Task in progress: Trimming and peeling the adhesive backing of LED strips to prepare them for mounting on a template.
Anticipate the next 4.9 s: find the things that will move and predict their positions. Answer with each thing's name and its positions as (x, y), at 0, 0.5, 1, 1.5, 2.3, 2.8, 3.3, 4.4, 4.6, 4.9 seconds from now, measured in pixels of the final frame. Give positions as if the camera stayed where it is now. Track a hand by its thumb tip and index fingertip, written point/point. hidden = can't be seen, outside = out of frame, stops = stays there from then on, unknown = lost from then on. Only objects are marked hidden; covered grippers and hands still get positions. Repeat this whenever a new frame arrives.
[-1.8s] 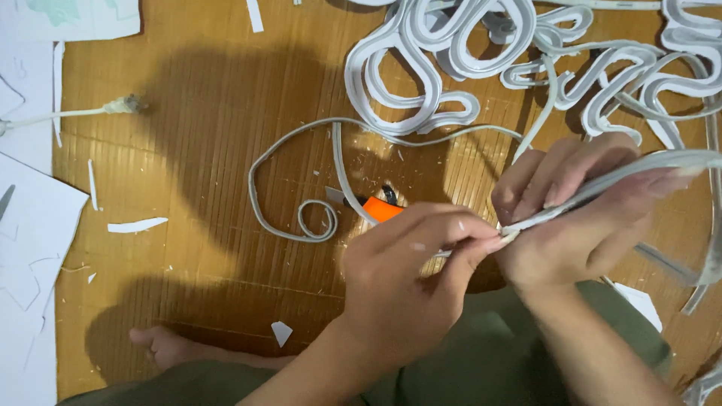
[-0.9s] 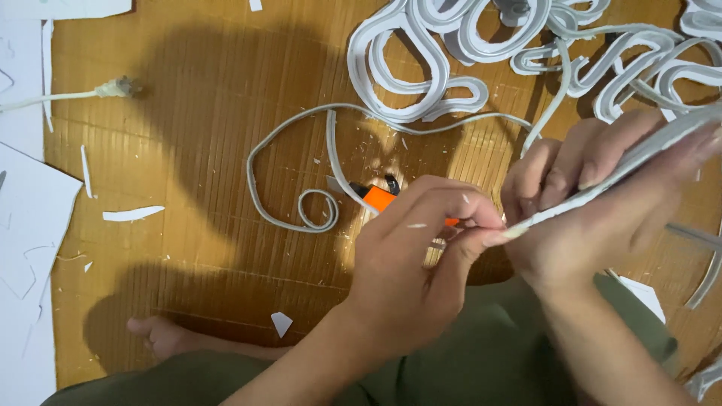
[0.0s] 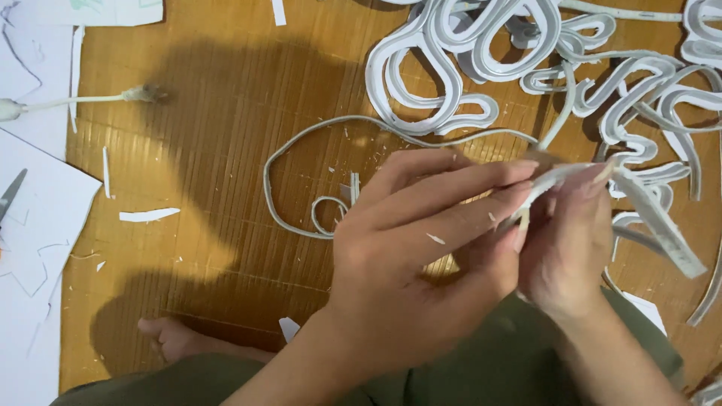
long white LED strip: (555, 176) (546, 201) (555, 203) (544, 211) (536, 177) (535, 177) (519, 167) (509, 182) stops
left hand: (510, 236)/(528, 189) (518, 223)/(512, 203) (507, 237)/(511, 215) (500, 235)/(502, 237) (509, 228)/(505, 175) (509, 224)/(517, 212) (474, 213)/(496, 173) (462, 227)/(485, 200) (476, 247)/(487, 217) (476, 239)/(497, 215)
right hand: (598, 184)/(533, 169) (567, 196)/(525, 199) (561, 205)/(509, 211) (537, 211)/(500, 210) (558, 166)/(516, 180) (567, 157)/(519, 188) (544, 141)/(522, 184) (531, 157)/(495, 180) (520, 165)/(534, 226) (522, 174)/(511, 209)

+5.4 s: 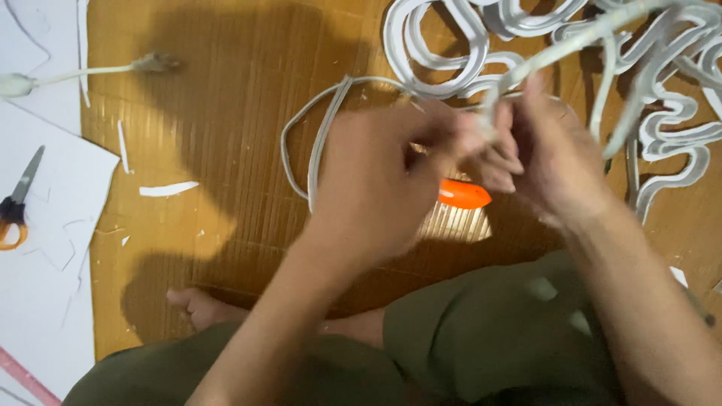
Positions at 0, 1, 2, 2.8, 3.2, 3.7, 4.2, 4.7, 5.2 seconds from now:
long white LED strip: (492, 101) (418, 249) (442, 262) (448, 272) (448, 269) (451, 269) (446, 271) (442, 272) (440, 274)
orange and black utility knife: (450, 191) (477, 317) (494, 319) (483, 315) (480, 315) (480, 314) (474, 316) (471, 320) (465, 318)
left hand: (464, 147)/(466, 134) (405, 314)/(380, 296) (401, 295)/(407, 278) (412, 310)/(419, 283) (415, 309)/(417, 283) (410, 299)/(414, 285) (409, 308)/(413, 284) stops
right hand: (543, 74)/(514, 149) (516, 307)/(490, 314) (498, 339)/(499, 355) (489, 334)/(484, 346) (484, 332)/(481, 348) (482, 331)/(469, 331) (479, 331)/(475, 350) (474, 335)/(469, 349) (472, 336)/(464, 344)

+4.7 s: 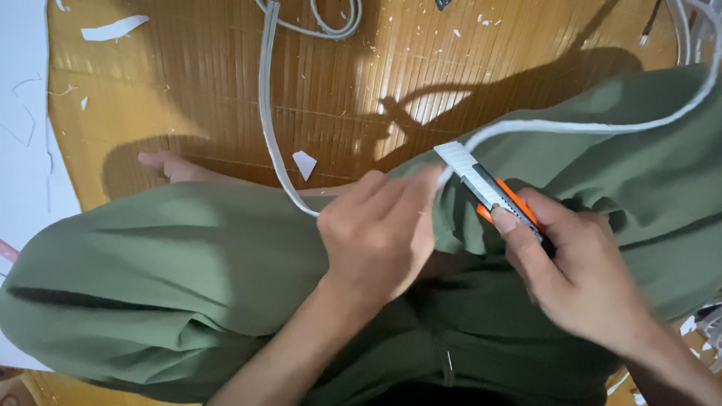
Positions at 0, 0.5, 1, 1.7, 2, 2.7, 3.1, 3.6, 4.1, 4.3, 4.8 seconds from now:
long white LED strip: (475, 141) (472, 144) (481, 120) outside outside hidden hidden hidden outside outside outside
orange and black utility knife: (502, 203) (493, 201) (508, 194) outside hidden outside outside outside outside outside outside
left hand: (432, 194)/(438, 160) (430, 192)/(438, 164) (425, 168)/(430, 155) (538, 124)/(546, 116) (457, 74)/outside unknown
right hand: (503, 220)/(494, 236) (499, 221)/(487, 231) (515, 213)/(496, 219) outside unknown

